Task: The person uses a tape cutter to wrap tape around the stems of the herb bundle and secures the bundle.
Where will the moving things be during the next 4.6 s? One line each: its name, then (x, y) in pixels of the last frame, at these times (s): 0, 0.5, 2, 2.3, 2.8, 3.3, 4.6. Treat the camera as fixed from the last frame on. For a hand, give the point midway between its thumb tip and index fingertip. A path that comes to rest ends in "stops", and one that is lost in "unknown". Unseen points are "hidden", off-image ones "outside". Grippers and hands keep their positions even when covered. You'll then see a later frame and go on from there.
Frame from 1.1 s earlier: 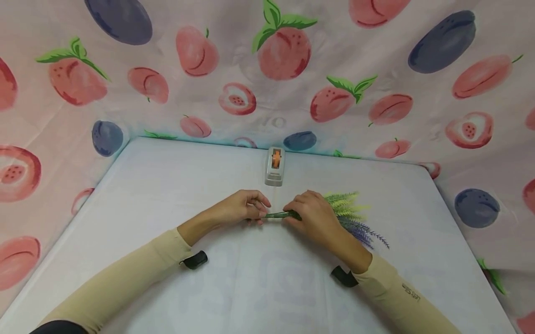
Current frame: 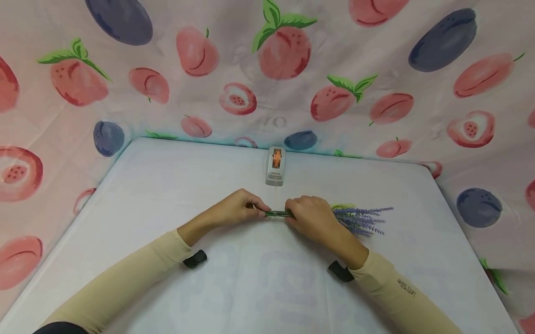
purple and yellow lavender bundle: (333, 218) (330, 212) (326, 206) (326, 208) (326, 210) (329, 207) (325, 201)
left hand: (268, 214) (268, 212) (267, 208) (265, 207) (263, 205) stops
right hand: (288, 216) (288, 213) (289, 205) (288, 207) (287, 207) (287, 203) (285, 202)

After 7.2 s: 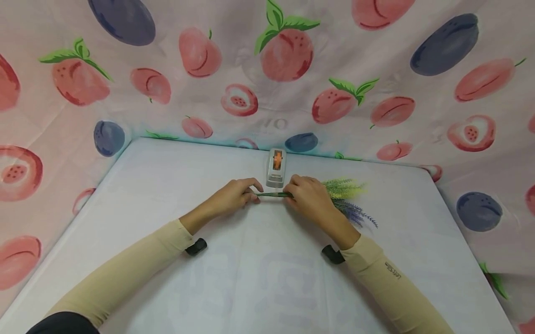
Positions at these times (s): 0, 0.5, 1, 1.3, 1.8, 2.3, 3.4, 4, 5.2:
purple and yellow lavender bundle: (323, 198) (326, 197) (325, 194) (323, 193) (321, 191) (318, 189) (319, 187) (323, 187) (324, 186)
left hand: (261, 194) (261, 196) (262, 194) (261, 193) (260, 191) (260, 189) (261, 186) (264, 181) (268, 178)
right hand: (287, 196) (286, 194) (287, 191) (285, 191) (285, 191) (286, 188) (285, 187) (285, 180) (284, 181)

